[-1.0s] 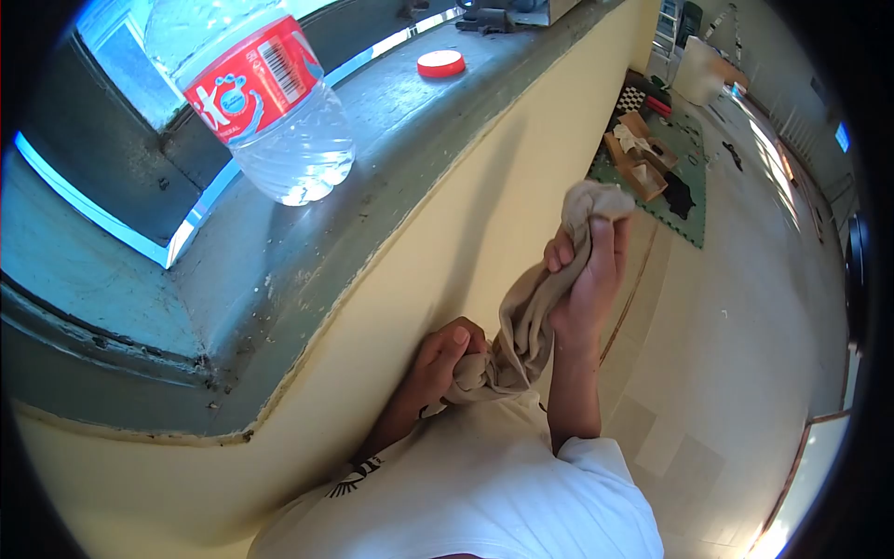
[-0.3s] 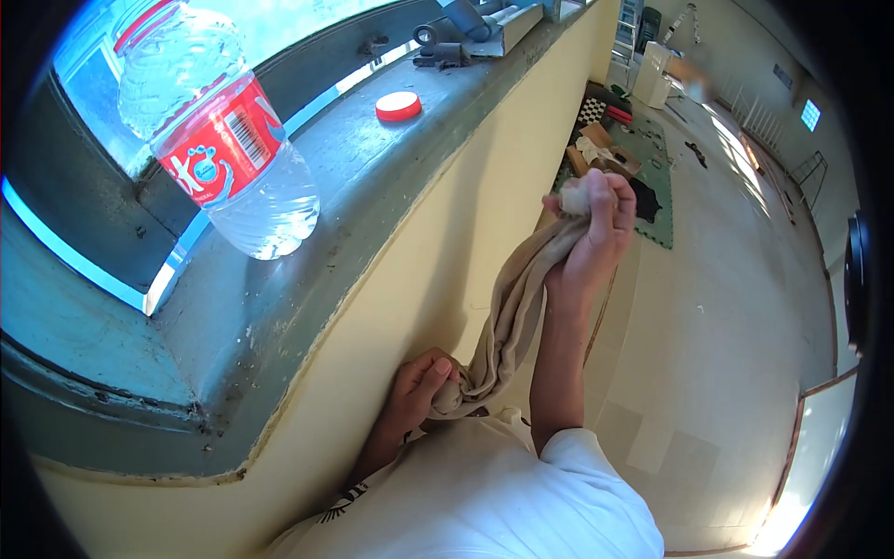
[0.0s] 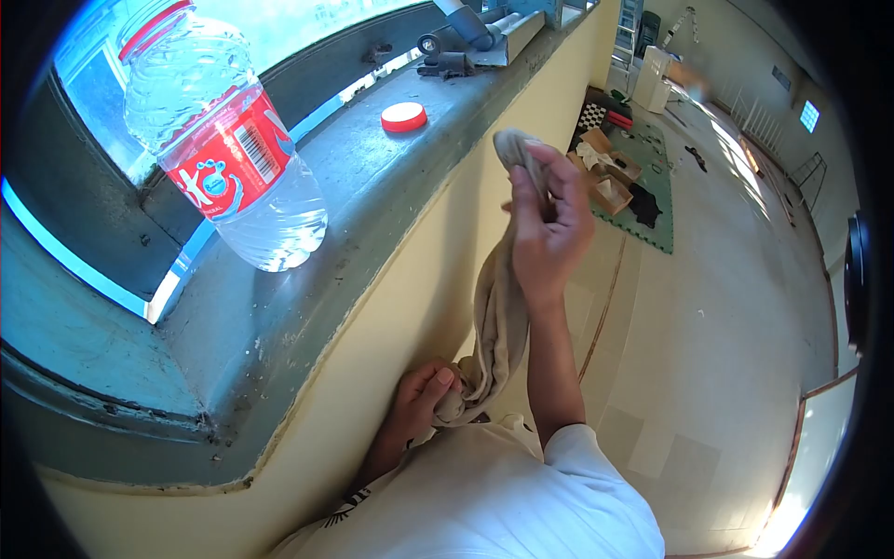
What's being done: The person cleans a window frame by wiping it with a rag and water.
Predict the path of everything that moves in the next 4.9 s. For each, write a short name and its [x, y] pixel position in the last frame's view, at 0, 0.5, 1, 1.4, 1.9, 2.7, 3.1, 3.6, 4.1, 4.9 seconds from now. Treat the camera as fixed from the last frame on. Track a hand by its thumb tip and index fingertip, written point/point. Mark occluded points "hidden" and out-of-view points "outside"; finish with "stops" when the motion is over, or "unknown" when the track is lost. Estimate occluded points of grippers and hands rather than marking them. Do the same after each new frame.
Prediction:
beige rag: [499, 300] [465, 351] [491, 291] [468, 365] [447, 416] [463, 400] [465, 403] [396, 287] [387, 307] [487, 309]
left hand: [444, 372]/[455, 388] [448, 373]/[458, 388] [444, 375]/[454, 391] [456, 386]/[467, 399] [455, 388]/[466, 386] [453, 382]/[460, 396] [454, 385]/[460, 400] [454, 387]/[464, 391] [452, 395]/[466, 389] [467, 389]/[480, 380]
right hand: [519, 173]/[528, 148] [462, 229]/[446, 194] [509, 165]/[516, 111] [460, 236]/[452, 187] [435, 280]/[429, 235] [453, 258]/[438, 216] [465, 259]/[448, 212] [410, 338]/[381, 307] [401, 363]/[361, 334] [434, 346]/[419, 356]

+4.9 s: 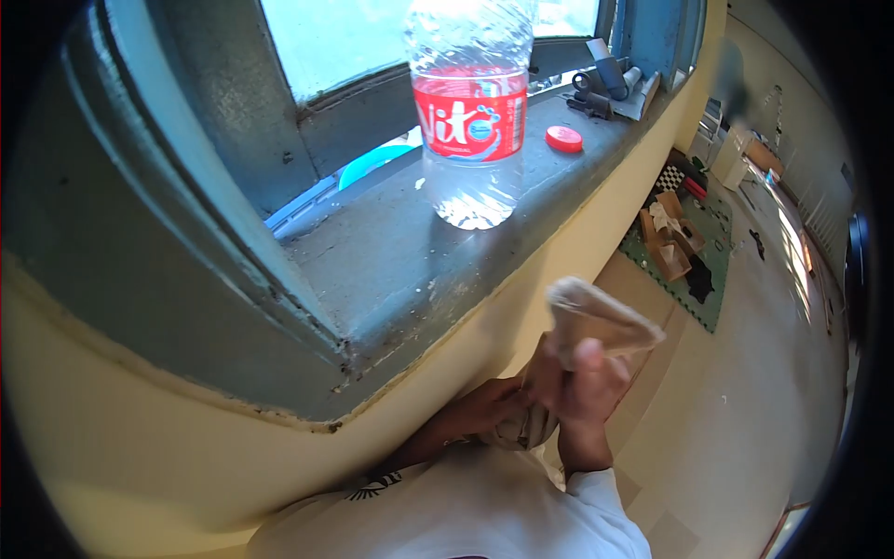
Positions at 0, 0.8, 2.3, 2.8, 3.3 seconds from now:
beige rag: [587, 321] [533, 277] [448, 361] [578, 422] outside
left hand: [533, 395]/[542, 391] [522, 393]/[530, 393] [522, 390]/[525, 396] [522, 429]/[517, 438] [478, 537]/[489, 505]
right hand: [555, 336]/[586, 326] [493, 331]/[468, 285] [442, 420]/[420, 384] [683, 492]/[783, 349] outside

